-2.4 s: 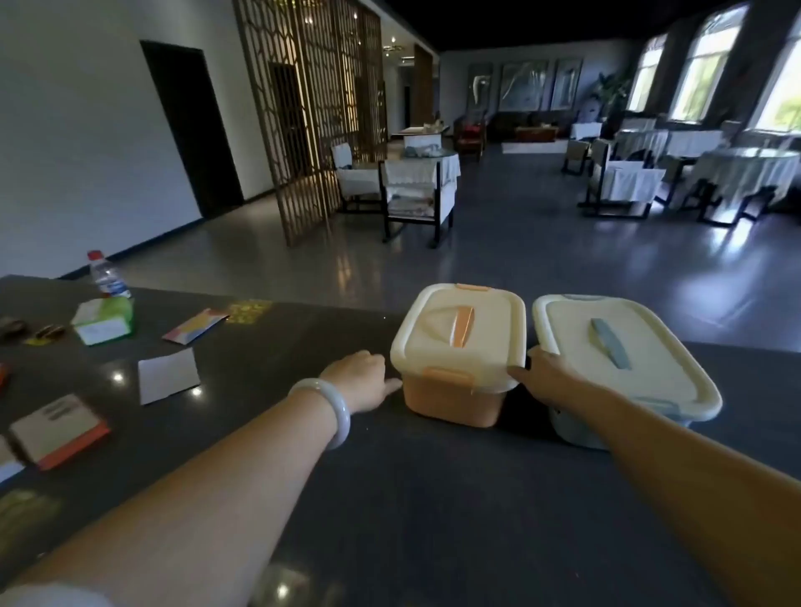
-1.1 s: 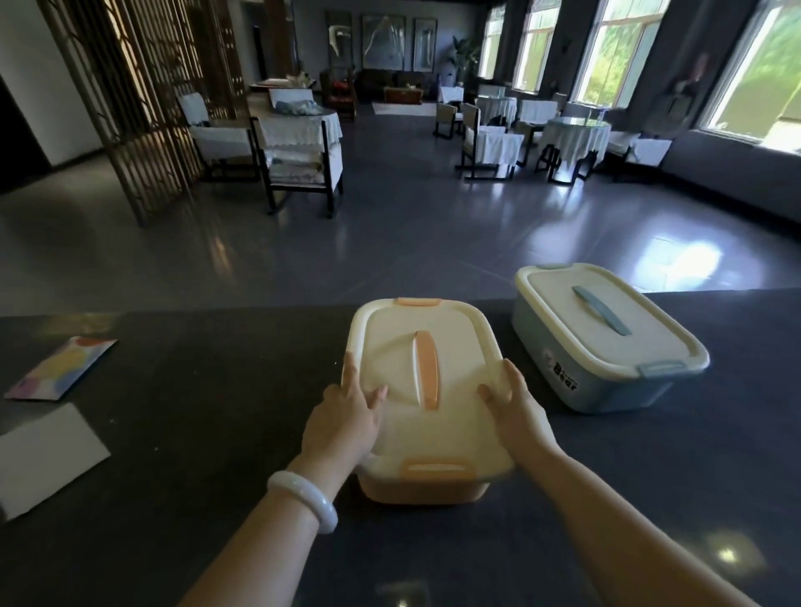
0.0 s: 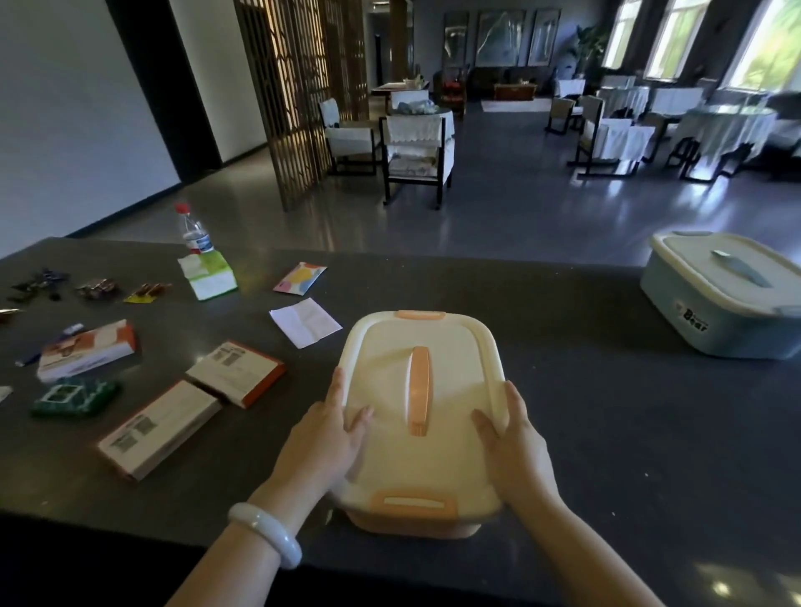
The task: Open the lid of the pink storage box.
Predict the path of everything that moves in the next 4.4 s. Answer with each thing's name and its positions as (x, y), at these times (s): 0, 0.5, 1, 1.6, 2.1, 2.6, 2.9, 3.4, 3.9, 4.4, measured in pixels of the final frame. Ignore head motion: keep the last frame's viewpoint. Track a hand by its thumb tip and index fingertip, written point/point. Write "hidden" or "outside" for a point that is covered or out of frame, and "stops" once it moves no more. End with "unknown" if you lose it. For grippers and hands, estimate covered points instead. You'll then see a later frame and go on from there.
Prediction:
pink storage box: (416, 463) (401, 477) (395, 484) stops
cream lid with pink handle: (419, 400) (412, 404) (415, 406) (415, 406) (415, 406) (415, 406) (415, 406) (415, 406) (412, 408) (438, 384)
left hand: (370, 402)/(338, 359) (370, 427)/(361, 380) (371, 431)/(369, 389) (370, 432)/(367, 392) (396, 369)/(387, 346) (400, 372)/(393, 333) (399, 365)/(392, 332) (400, 366)/(393, 335) (355, 385)/(340, 347) (383, 372)/(350, 319)
right hand: (481, 405)/(511, 375) (465, 432)/(489, 393) (392, 535)/(394, 487) (391, 543)/(390, 509) (416, 393)/(421, 377) (409, 322)/(415, 322) (412, 307)/(421, 328) (431, 327)/(449, 302) (465, 402)/(500, 375) (495, 387)/(533, 353)

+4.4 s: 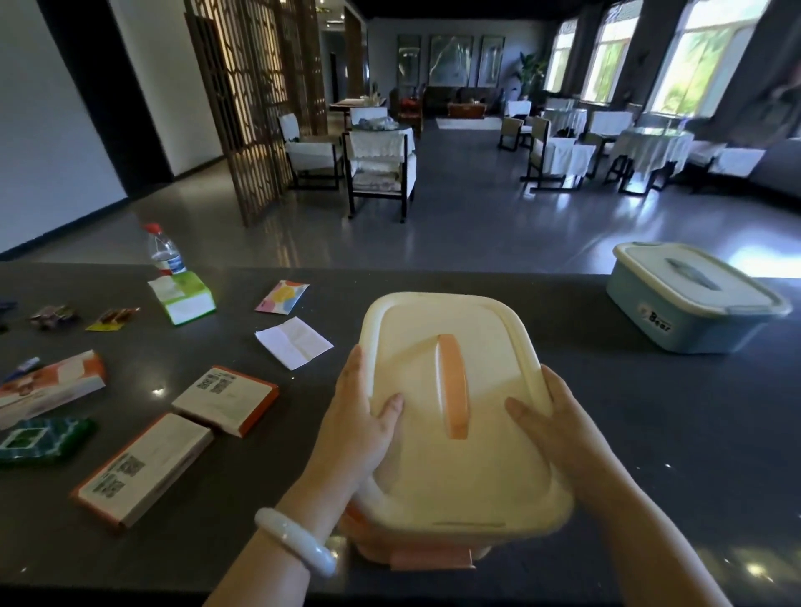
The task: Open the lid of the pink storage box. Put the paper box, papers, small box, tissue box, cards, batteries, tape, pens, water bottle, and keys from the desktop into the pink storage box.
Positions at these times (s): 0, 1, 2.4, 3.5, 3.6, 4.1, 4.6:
cream lid with pink handle: (453, 397) (618, 461) (587, 437) stops
white and orange QR-code box: (143, 467) (143, 467) (143, 467) (165, 456) (165, 452) (161, 452) (175, 401)
white and orange QR-code box: (225, 398) (225, 398) (225, 398) (219, 400) (218, 401) (231, 402) (274, 334)
left hand: (399, 390)/(360, 339) (581, 459)/(530, 418) (259, 451)/(248, 428) (177, 475)/(148, 431) (175, 471)/(148, 425) (160, 482)/(143, 423) (180, 432)/(169, 370)
right hand: (507, 396)/(536, 361) (655, 462)/(671, 431) (318, 430)/(301, 396) (205, 424)/(220, 378) (203, 428)/(222, 377) (216, 440)/(238, 378) (249, 363)/(279, 306)

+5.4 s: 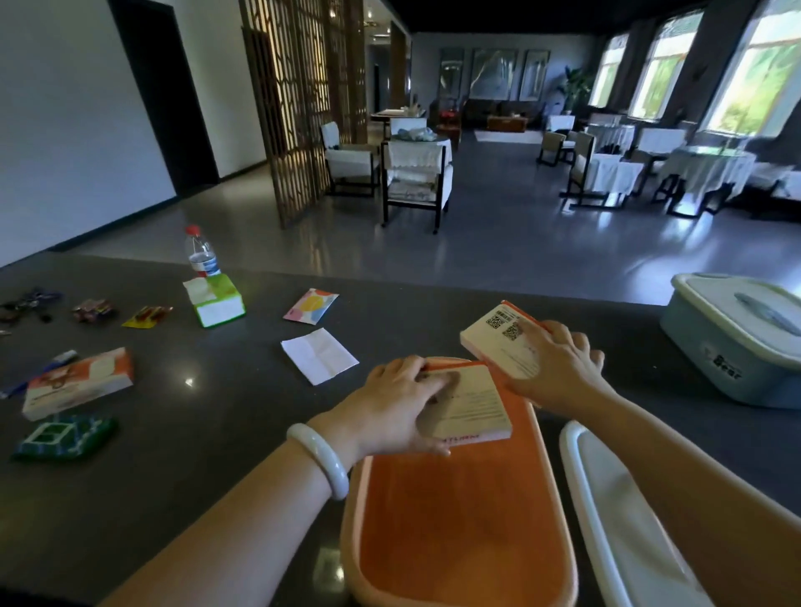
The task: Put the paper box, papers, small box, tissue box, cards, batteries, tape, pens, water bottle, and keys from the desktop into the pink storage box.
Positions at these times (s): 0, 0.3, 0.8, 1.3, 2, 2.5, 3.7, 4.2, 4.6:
white and orange QR-code box: (453, 407) (472, 438) (467, 451) (453, 444) (455, 442) (436, 456) stops
white and orange QR-code box: (511, 343) (495, 349) (481, 352) (479, 354) (478, 354) (458, 386) (446, 440) stops
left hand: (452, 449)/(459, 372) (454, 468)/(464, 395) (458, 468)/(455, 414) (444, 467)/(442, 404) (433, 440)/(448, 396) (391, 388)/(376, 360) (379, 382)/(371, 360) stops
right hand: (495, 373)/(522, 315) (481, 378)/(502, 319) (473, 383)/(489, 327) (472, 386)/(489, 327) (471, 386)/(489, 329) (461, 431)/(469, 347) (447, 472)/(436, 402) (446, 474)/(439, 400) (448, 480)/(439, 390)

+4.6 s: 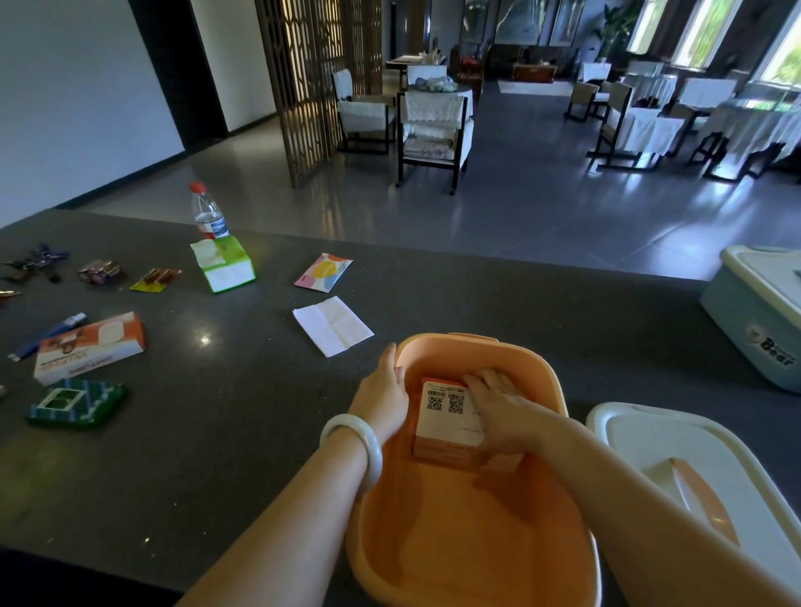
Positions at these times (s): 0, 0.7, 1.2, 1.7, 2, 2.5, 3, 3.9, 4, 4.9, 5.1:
white and orange QR-code box: (467, 422) (481, 446) stops
orange and white WiFi box: (90, 347) (90, 347) (90, 347) (69, 339) (100, 333) (186, 320) (211, 322) (212, 307) (218, 298) (503, 383) (503, 397)
folded white paper: (333, 325) (333, 325) (333, 325) (333, 325) (333, 325) (333, 325) (327, 316) (320, 310) (330, 297) (541, 323) (542, 322)
left hand: (398, 361)/(388, 336) (365, 368)/(352, 345) (193, 413)/(171, 391) (145, 348)/(123, 323) (166, 346)/(139, 310) (233, 350)/(232, 305) (239, 356)/(240, 304) (245, 349)/(243, 294) (255, 345)/(253, 286) (498, 429)/(488, 337) (467, 409)/(475, 343)
right hand: (467, 463)/(459, 369) (396, 362)/(384, 327) (248, 398)/(236, 366) (196, 350)/(218, 325) (219, 342)/(240, 319) (278, 330)/(299, 307) (294, 341)/(323, 311) (331, 304)/(338, 297) (342, 291)/(346, 287) (566, 324)/(567, 319) (567, 325)/(568, 321)

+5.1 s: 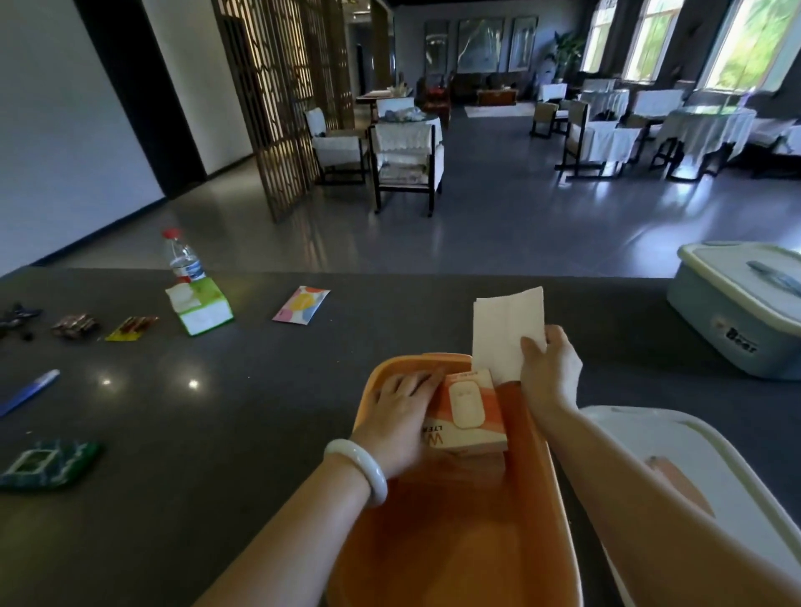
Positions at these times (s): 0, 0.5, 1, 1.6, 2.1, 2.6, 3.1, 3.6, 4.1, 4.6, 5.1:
orange and white WiFi box: (456, 413) (457, 426) (458, 422) (431, 447) stops
folded white paper: (508, 334) (498, 331) (495, 333) (473, 335) (445, 424) (444, 424) (443, 423) (444, 420) (446, 420) (446, 420) (438, 413)
left hand: (443, 428)/(444, 361) (462, 451)/(453, 376) (456, 454)/(451, 378) (397, 397)/(387, 345) (381, 386)/(380, 396) (373, 383)/(379, 394) (372, 384)/(368, 381) (370, 383)/(370, 386) (371, 383)/(364, 380) (371, 384)/(359, 377) (376, 382)/(375, 392)
right hand: (533, 335)/(533, 331) (522, 330)/(523, 328) (518, 329)/(521, 325) (494, 328)/(496, 324) (449, 410)/(448, 403) (453, 399)/(446, 370) (456, 439)/(427, 399) (454, 452)/(427, 392) (460, 452)/(429, 392) (457, 453)/(429, 391) (432, 426)/(414, 378)

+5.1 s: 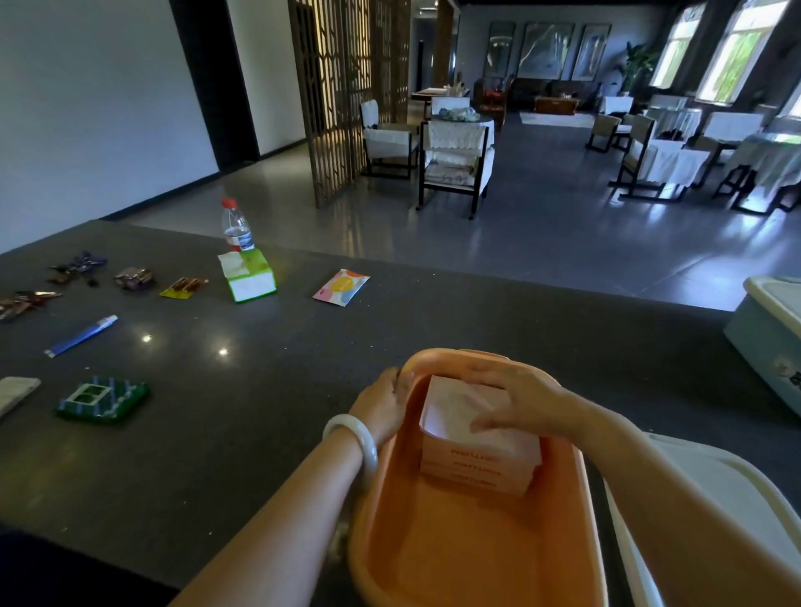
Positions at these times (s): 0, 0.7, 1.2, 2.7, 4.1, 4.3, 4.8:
slim small white box: (14, 394) (14, 394) (14, 394) (112, 368) (444, 395) (447, 397) (451, 399)
green and blue striped card pack: (103, 399) (103, 399) (93, 398) (195, 348) (499, 413) stops
left hand: (414, 369)/(409, 379) (207, 401)/(192, 383) (8, 425)/outside (80, 368)/(80, 360) (437, 393)/(430, 381) (438, 393)/(433, 380) (444, 394)/(438, 379)
right hand: (465, 421)/(451, 371) (265, 389)/(256, 359) (76, 405)/(91, 360) (169, 345)/(181, 339) (500, 414)/(511, 397) (503, 411)/(521, 394) (493, 419)/(515, 388)

